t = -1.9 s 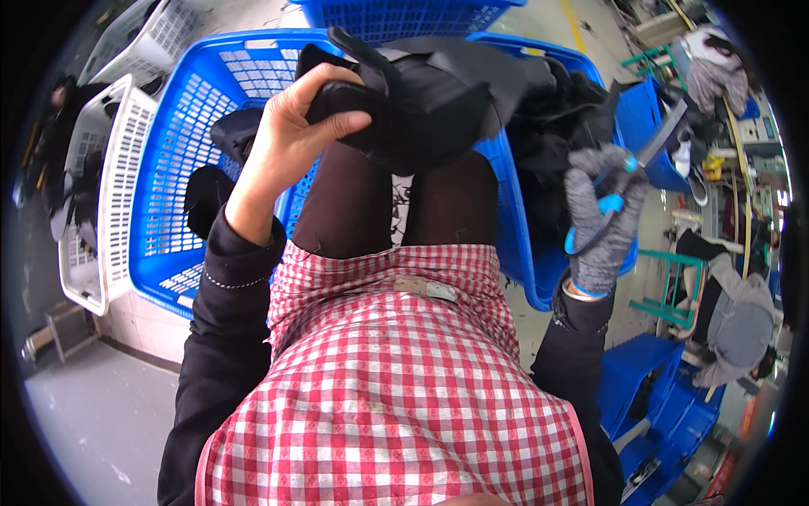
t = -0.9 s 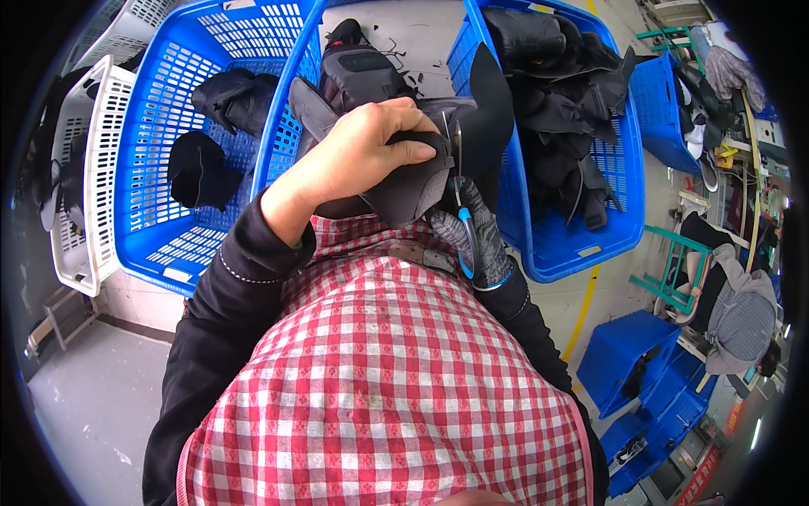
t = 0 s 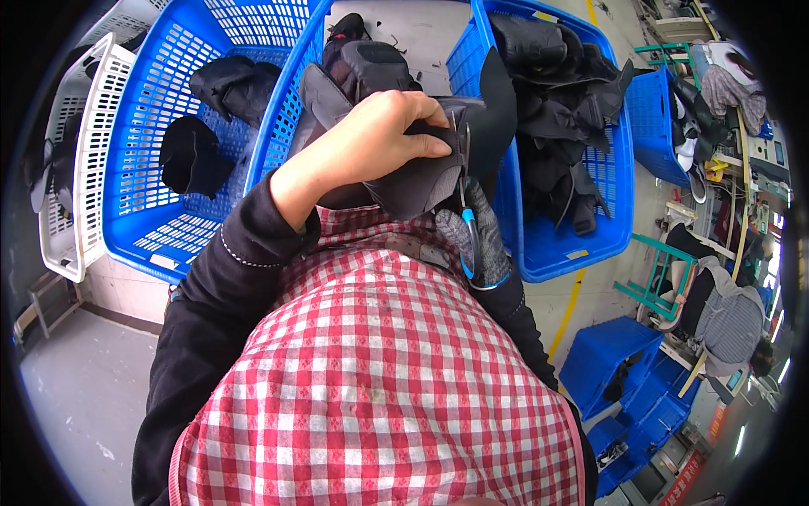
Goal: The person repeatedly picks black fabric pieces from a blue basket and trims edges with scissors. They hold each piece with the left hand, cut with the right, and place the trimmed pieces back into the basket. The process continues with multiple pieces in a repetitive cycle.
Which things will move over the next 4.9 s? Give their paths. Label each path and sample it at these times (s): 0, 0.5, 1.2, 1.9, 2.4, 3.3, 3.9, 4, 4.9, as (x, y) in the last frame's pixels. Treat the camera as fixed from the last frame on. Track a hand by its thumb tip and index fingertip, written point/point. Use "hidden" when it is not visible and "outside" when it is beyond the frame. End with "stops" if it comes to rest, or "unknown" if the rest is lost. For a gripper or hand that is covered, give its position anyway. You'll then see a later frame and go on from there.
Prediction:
black fabric shoe upper: (411, 154) (413, 155) (387, 105) (384, 95) (383, 95) (375, 94) (372, 96) (371, 96) (379, 95)
blue-handled scissors: (464, 192) (467, 192) (445, 163) (438, 150) (436, 150) (453, 155) stops
left hand: (441, 148)/(441, 126) (439, 146)/(442, 125) (406, 125)/(401, 88) (410, 120)/(399, 83) (407, 121)/(399, 85) (391, 139)/(360, 33) (397, 146)/(367, 36) (399, 148)/(369, 37) (395, 123)/(350, 45)
right hand: (432, 212)/(446, 185) (437, 204)/(443, 180) (426, 184)/(424, 160) (418, 171)/(412, 143) (415, 174)/(409, 150) (452, 161)/(434, 162) (449, 176)/(433, 159) (448, 174)/(432, 157) (433, 172)/(433, 150)

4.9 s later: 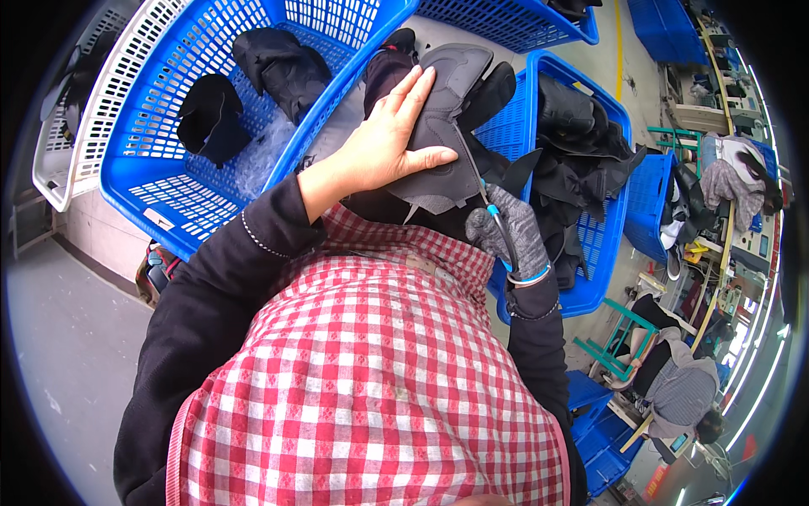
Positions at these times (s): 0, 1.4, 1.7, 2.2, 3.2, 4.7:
black fabric shoe upper: (442, 129) (435, 124) (417, 123) (427, 111) (420, 118) (433, 112)
blue-handled scissors: (485, 196) (486, 159) (475, 166) (473, 247) (461, 222) (499, 195)
left hand: (448, 159)/(431, 74) (423, 165)/(404, 87) (389, 135)/(395, 120) (424, 82)/(412, 64) (423, 85)/(416, 60) (449, 72)/(434, 56)
right hand: (466, 212)/(467, 191) (464, 186)/(485, 159) (432, 196)/(456, 162) (468, 278)/(452, 249) (462, 243)/(439, 226) (497, 208)/(486, 196)

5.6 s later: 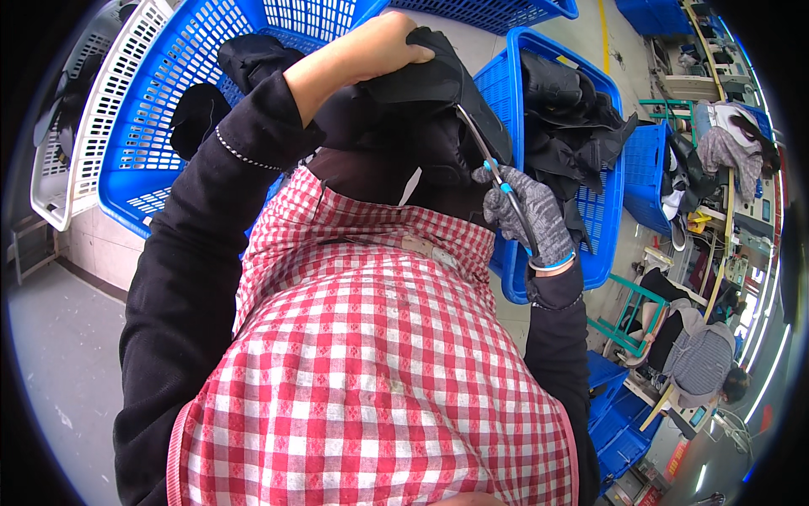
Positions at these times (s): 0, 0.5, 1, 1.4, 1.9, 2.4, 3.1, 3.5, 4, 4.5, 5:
black fabric shoe upper: (417, 95) (416, 94) (408, 69) (476, 119) (417, 125) (526, 124) (464, 134) (468, 138) (465, 139) (468, 136) (461, 144)
blue-handled scissors: (493, 170) (488, 166) (559, 179) (523, 224) (499, 221) (562, 194) (506, 197) (522, 211) (506, 206) (504, 206) (573, 187)
left hand: (431, 56)/(415, 38) (428, 57)/(412, 38) (402, 20)/(401, 20) (411, 129)/(424, 97) (408, 135)/(420, 114) (418, 37)/(422, 22) (455, 197)/(459, 182) (457, 192)/(458, 185) (453, 197)/(455, 191) (458, 175)/(448, 177) (390, 114)/(391, 86)
right hand: (484, 194)/(479, 173) (492, 179)/(475, 171) (547, 186)/(521, 174) (524, 177)/(482, 160) (447, 210)/(456, 169) (516, 195)/(549, 172) (475, 218)/(482, 195) (537, 229)/(531, 200) (525, 215)/(509, 189) (522, 211)/(514, 188) (577, 177)/(566, 167)

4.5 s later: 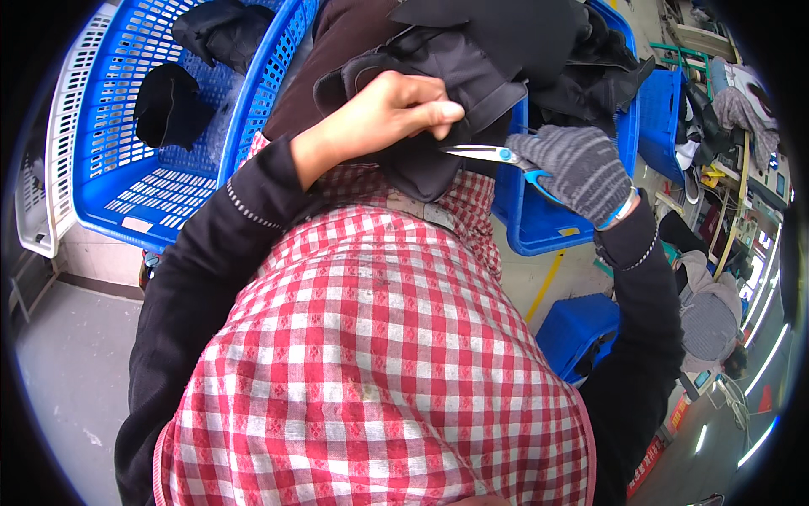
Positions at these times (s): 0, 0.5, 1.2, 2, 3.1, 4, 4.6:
black fabric shoe upper: (458, 76) (449, 84) (462, 176) (457, 151) (461, 152) (398, 82) (432, 75)
blue-handled scissors: (508, 156) (592, 138) (565, 116) (534, 94) (514, 73) (579, 119) (477, 109)
left hand: (448, 124)/(435, 127) (355, 57)/(353, 24) (477, 84)/(497, 59) (447, 77)/(450, 62) (440, 63)/(445, 59) outside (425, 135)/(437, 25)
right hand: (530, 163)/(519, 134) (598, 127)/(583, 113) (512, 80)/(487, 77) (546, 116)/(542, 81) (544, 95)/(532, 60) (558, 114)/(573, 92) (430, 144)/(459, 98)

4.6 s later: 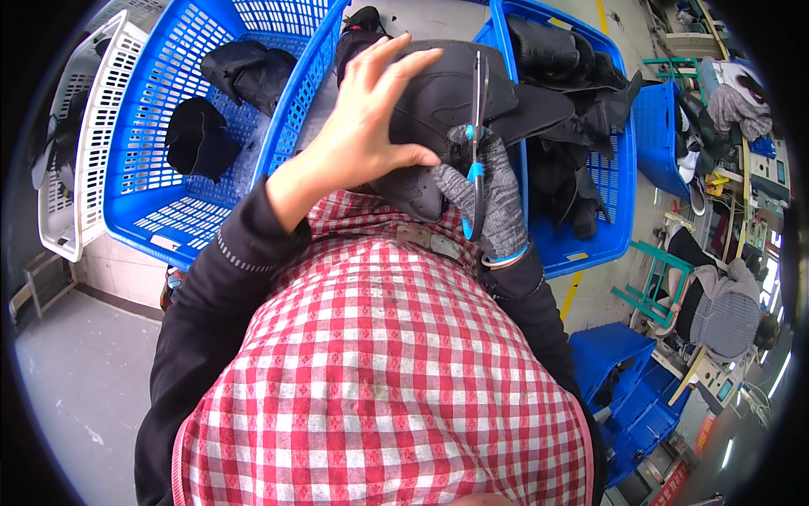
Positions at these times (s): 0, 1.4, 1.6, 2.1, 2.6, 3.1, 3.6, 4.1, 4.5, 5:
black fabric shoe upper: (436, 114) (448, 125) (450, 126) (446, 125) (445, 125) (445, 126) (452, 103) (425, 116) (432, 114) (464, 133)
blue-handled scissors: (477, 142) (479, 212) (479, 210) (478, 207) (477, 205) (519, 214) (529, 98) (515, 135) (533, 151) (585, 123)
right hand: (438, 174)/(460, 133) (463, 232)/(467, 208) (457, 234)/(465, 208) (455, 227)/(468, 204) (456, 225)/(466, 201) (533, 212)/(517, 206) (513, 99)/(523, 93) (475, 156)/(506, 125) (485, 173)/(508, 138) (578, 139)/(564, 120)

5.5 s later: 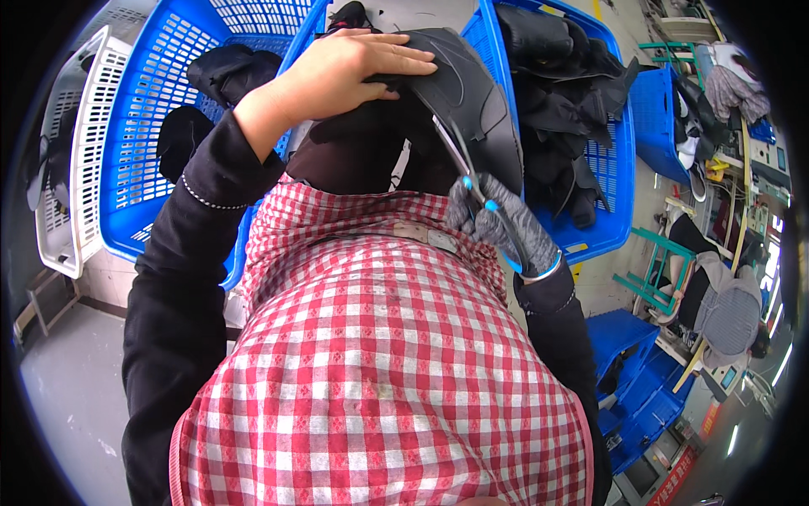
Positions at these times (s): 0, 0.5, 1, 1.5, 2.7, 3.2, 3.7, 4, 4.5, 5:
blue-handled scissors: (471, 185) (467, 178) (474, 170) (469, 163) (466, 147) (478, 143) stops
left hand: (389, 80)/(434, 61) (385, 84)/(434, 68) (386, 89)/(434, 68) (394, 93)/(435, 72) (386, 97)/(417, 72) (396, 97)/(422, 74) (396, 98)/(423, 73) stops
right hand: (479, 188)/(454, 189) (479, 178)/(454, 182) (475, 182)/(460, 171) (471, 184)/(456, 170) (473, 165)/(453, 155) (476, 173)/(474, 147) (472, 160)/(468, 150) (463, 175)/(479, 146) (466, 170)/(465, 150) (487, 148)/(469, 157)

